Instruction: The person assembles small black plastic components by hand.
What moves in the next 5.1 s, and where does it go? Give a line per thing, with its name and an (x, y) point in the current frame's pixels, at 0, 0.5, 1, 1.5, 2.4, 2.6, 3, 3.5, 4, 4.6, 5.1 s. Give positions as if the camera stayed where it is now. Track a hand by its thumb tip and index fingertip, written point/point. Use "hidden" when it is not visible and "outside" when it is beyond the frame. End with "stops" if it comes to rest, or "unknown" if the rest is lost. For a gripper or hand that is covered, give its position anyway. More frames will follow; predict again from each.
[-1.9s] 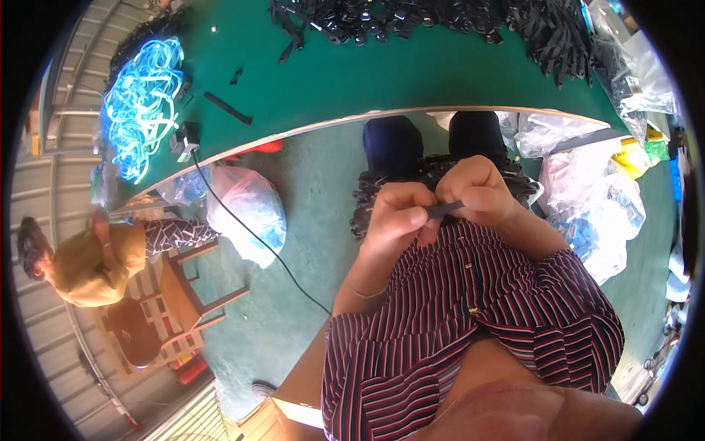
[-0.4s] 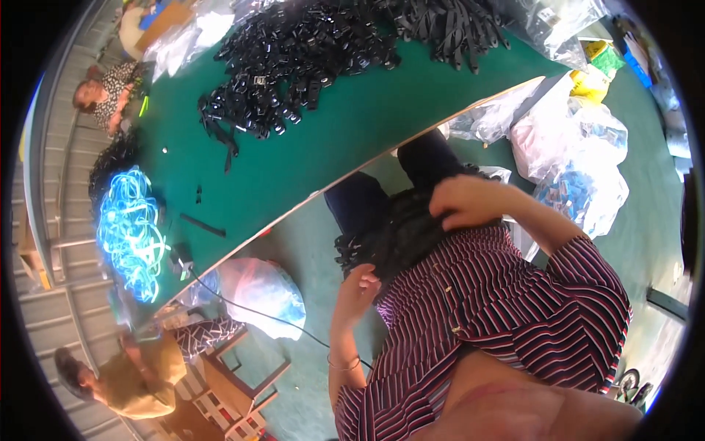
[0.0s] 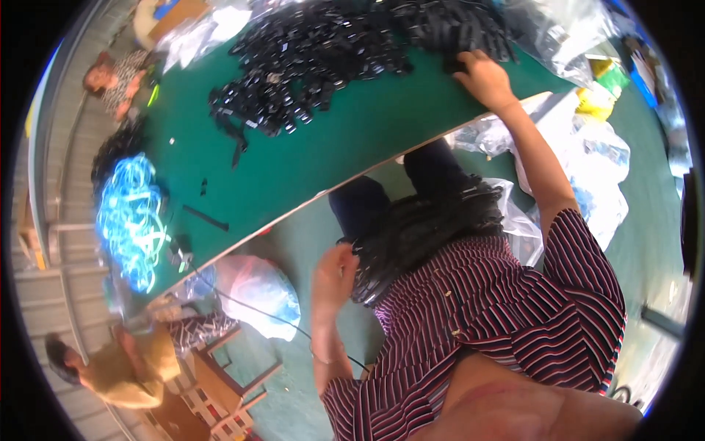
long black webbing strap: (455, 66) (457, 73) (414, 109) (363, 134) (410, 168) (412, 163) (408, 154) (404, 164) (400, 184) (398, 186) (407, 199)
short black strap: hidden (242, 140) (251, 123) (287, 147) (413, 196) (394, 147) (378, 146) (371, 167) (382, 213) (382, 216) (392, 212)
black plastic buckle: hidden hidden hidden hidden hidden hidden (280, 129) (355, 182) (368, 219) (367, 222) (380, 219)
left hand: (354, 259)/(348, 246) (271, 129)/(256, 132) (271, 127)/(264, 128) (318, 169)/(317, 163) (404, 232)/(399, 222) (308, 155)/(301, 142) (290, 132)/(283, 125) (335, 181)/(354, 174) (352, 223)/(362, 213) (348, 222)/(367, 213) (376, 220)/(374, 217)
right hand: (465, 71)/(466, 59) (460, 96)/(453, 78) (419, 125)/(405, 112) (359, 162)/(346, 153) (387, 124)/(372, 128) (390, 132)/(369, 141) (389, 149)/(374, 152) (388, 170)/(366, 163) (391, 204)/(377, 206) (386, 212)/(374, 210) (398, 206)/(406, 212)

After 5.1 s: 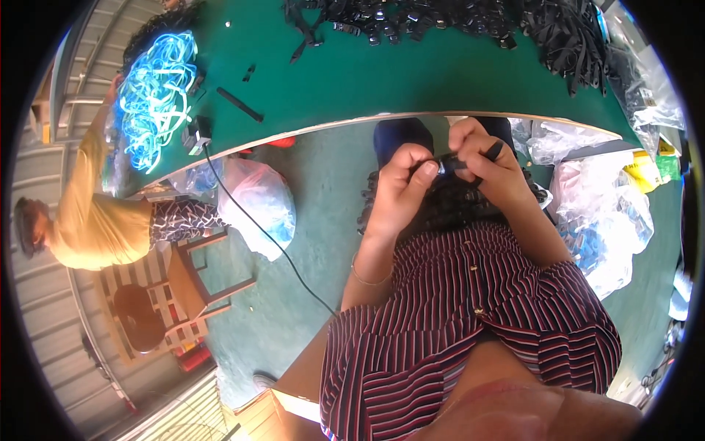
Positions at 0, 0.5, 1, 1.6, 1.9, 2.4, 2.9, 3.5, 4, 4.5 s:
long black webbing strap: (474, 158) (457, 168) (464, 172) (455, 177) (452, 182) (451, 175) (465, 202) (460, 171) (448, 167) (445, 170)
black plastic buckle: (438, 166) (432, 169) (441, 174) (432, 184) (432, 183) (442, 172) (449, 205) (437, 178) (417, 162) (410, 152)
left hand: (431, 166)/(430, 163) (418, 162)/(427, 159) (429, 172)/(430, 178) (416, 186)/(418, 188) (422, 180)/(418, 183) (443, 184)/(435, 173) (440, 203)/(446, 212) (426, 180)/(434, 182) (389, 155)/(402, 147) (438, 164)/(433, 159)
right hand: (465, 160)/(469, 170) (440, 179)/(436, 161) (446, 184)/(443, 167) (441, 190)/(434, 177) (435, 189)/(428, 170) (450, 176)/(455, 179) (473, 192)/(478, 207) (447, 188)/(442, 167) (443, 174)/(440, 153) (448, 171)/(443, 158)

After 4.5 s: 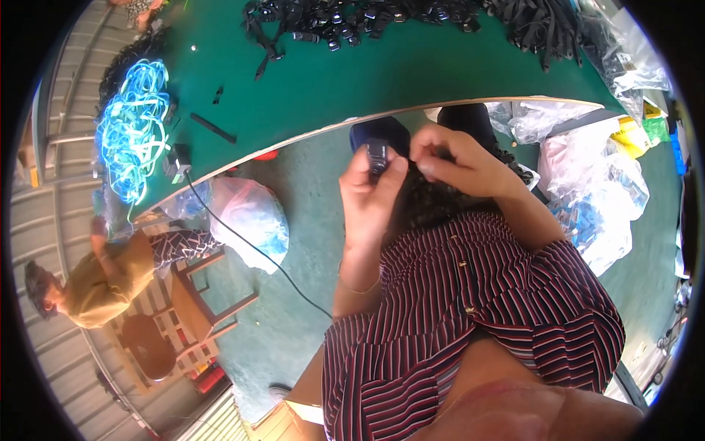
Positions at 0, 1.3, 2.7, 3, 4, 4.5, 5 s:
long black webbing strap: (416, 168) (417, 179) (415, 176) (417, 173) (420, 173) (415, 176) (434, 195)
black plastic buckle: (377, 154) (401, 174) (398, 187) (402, 181) (404, 182) (408, 174) (423, 199)
left hand: (408, 163)/(401, 159) (384, 176)/(407, 178) (386, 184)/(389, 186) (392, 183)/(392, 185) (392, 187)/(397, 175) (406, 184)/(403, 177) (413, 197)/(425, 202)
right hand: (420, 168)/(413, 155) (415, 166)/(416, 179) (409, 188)/(404, 176) (410, 184)/(405, 172) (409, 191)/(404, 172) (416, 174)/(423, 173) (445, 182)/(452, 200)

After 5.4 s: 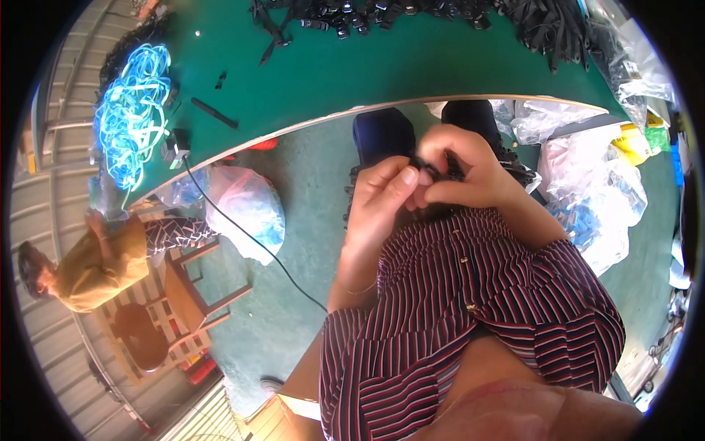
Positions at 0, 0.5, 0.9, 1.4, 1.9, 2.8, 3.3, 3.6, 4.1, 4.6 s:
long black webbing strap: (446, 171) (430, 159) (443, 163) (465, 150) (452, 174) hidden hidden hidden hidden hidden
black plastic buckle: (423, 170) (404, 173) (410, 178) (415, 168) hidden hidden hidden hidden hidden hidden
long black webbing strap: hidden hidden hidden hidden hidden (530, 35) (491, 50) (469, 55) (466, 55) (445, 71)
short black strap: hidden hidden hidden hidden hidden (267, 25) (274, 28) (272, 25) (275, 25) (319, 49)
left hand: (409, 170)/(425, 179) (394, 180)/(403, 177) (399, 179)/(406, 182) (400, 182)/(404, 165) (376, 231)/(374, 216) (290, 43)/(281, 41) (283, 40)/(275, 42) (289, 41)/(279, 46) (292, 41)/(282, 45) (335, 70)/(334, 71)
right hand: (430, 177)/(433, 170) (422, 174)/(413, 156) (435, 181)/(424, 160) (482, 159)/(479, 136) (498, 156)/(495, 144) (543, 51)/(538, 38) (498, 77)/(491, 63) (472, 88)/(461, 72) (467, 87)/(456, 71) (440, 106)/(427, 85)

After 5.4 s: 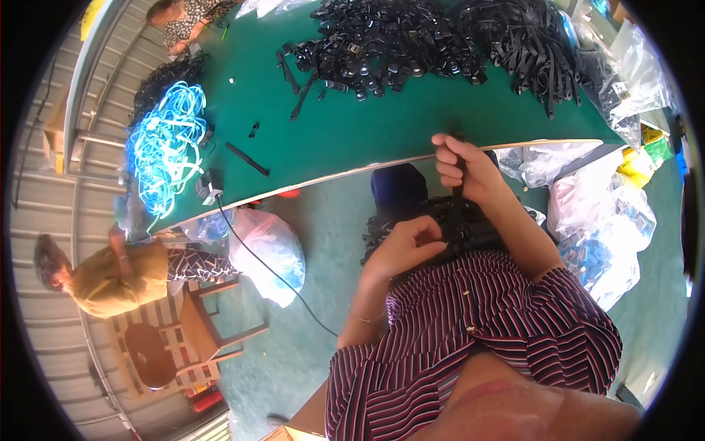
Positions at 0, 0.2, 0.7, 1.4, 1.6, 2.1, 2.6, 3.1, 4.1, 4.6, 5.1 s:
long black webbing strap: (458, 176) (466, 165) (480, 170) (465, 148) (458, 141) (465, 154) (465, 181) (474, 180) (467, 178) (467, 176) (445, 191)
short black strap: (456, 207) (452, 150) (464, 144) (430, 136) (428, 133) (431, 150) (432, 178) (437, 176) (435, 180) (437, 180) hidden
black plastic buckle: hidden hidden (360, 96) (403, 139) (387, 108) (419, 158) (412, 180) (415, 182) (420, 186) stops
small clump of black buckles: hidden hidden hidden (422, 145) (428, 141) (444, 131) stops
left hand: (443, 243)/(439, 237) (399, 146)/(392, 145) (364, 105)/(352, 95) (390, 126)/(393, 124) (382, 106)/(382, 108) (401, 152)/(418, 160) (391, 176)/(416, 181) (392, 178)/(418, 188) (400, 179)/(425, 187) (404, 182)/(423, 192) (420, 187)/(420, 187)
right hand: (452, 136)/(436, 141) (461, 140)/(450, 149) (471, 147)/(456, 159) (440, 150)/(428, 134) (435, 139)/(424, 128) (438, 156)/(425, 141) (441, 186)/(435, 172) (446, 185)/(440, 171) (441, 185)/(435, 174) (439, 189)/(432, 177) (434, 189)/(434, 182)

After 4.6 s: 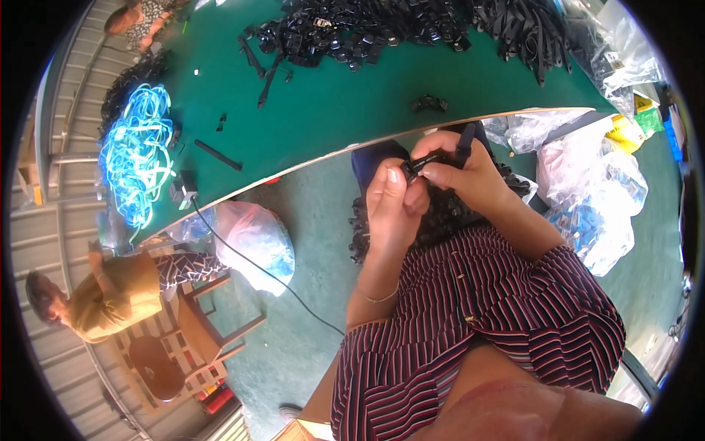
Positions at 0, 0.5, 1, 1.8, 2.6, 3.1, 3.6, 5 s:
long black webbing strap: (458, 154) (434, 171) (441, 163) (427, 182) (437, 187) (429, 190) (430, 184) (416, 178)
black plastic buckle: (408, 170) (403, 172) (415, 177) (409, 190) (424, 199) (411, 197) (403, 202) (383, 175)
left hand: (388, 166)/(409, 175) (406, 169)/(406, 169) (403, 172)/(409, 166) (395, 188)/(403, 188) (427, 211)/(423, 210) (393, 192)/(414, 202) (390, 204)/(402, 203) (371, 183)/(397, 179)
right hand: (427, 171)/(418, 157) (422, 170)/(422, 163) (435, 165)/(426, 171) (415, 193)/(410, 182) (425, 196)/(435, 207) (415, 206)/(413, 193) (423, 203)/(415, 182) (422, 173)/(408, 158)

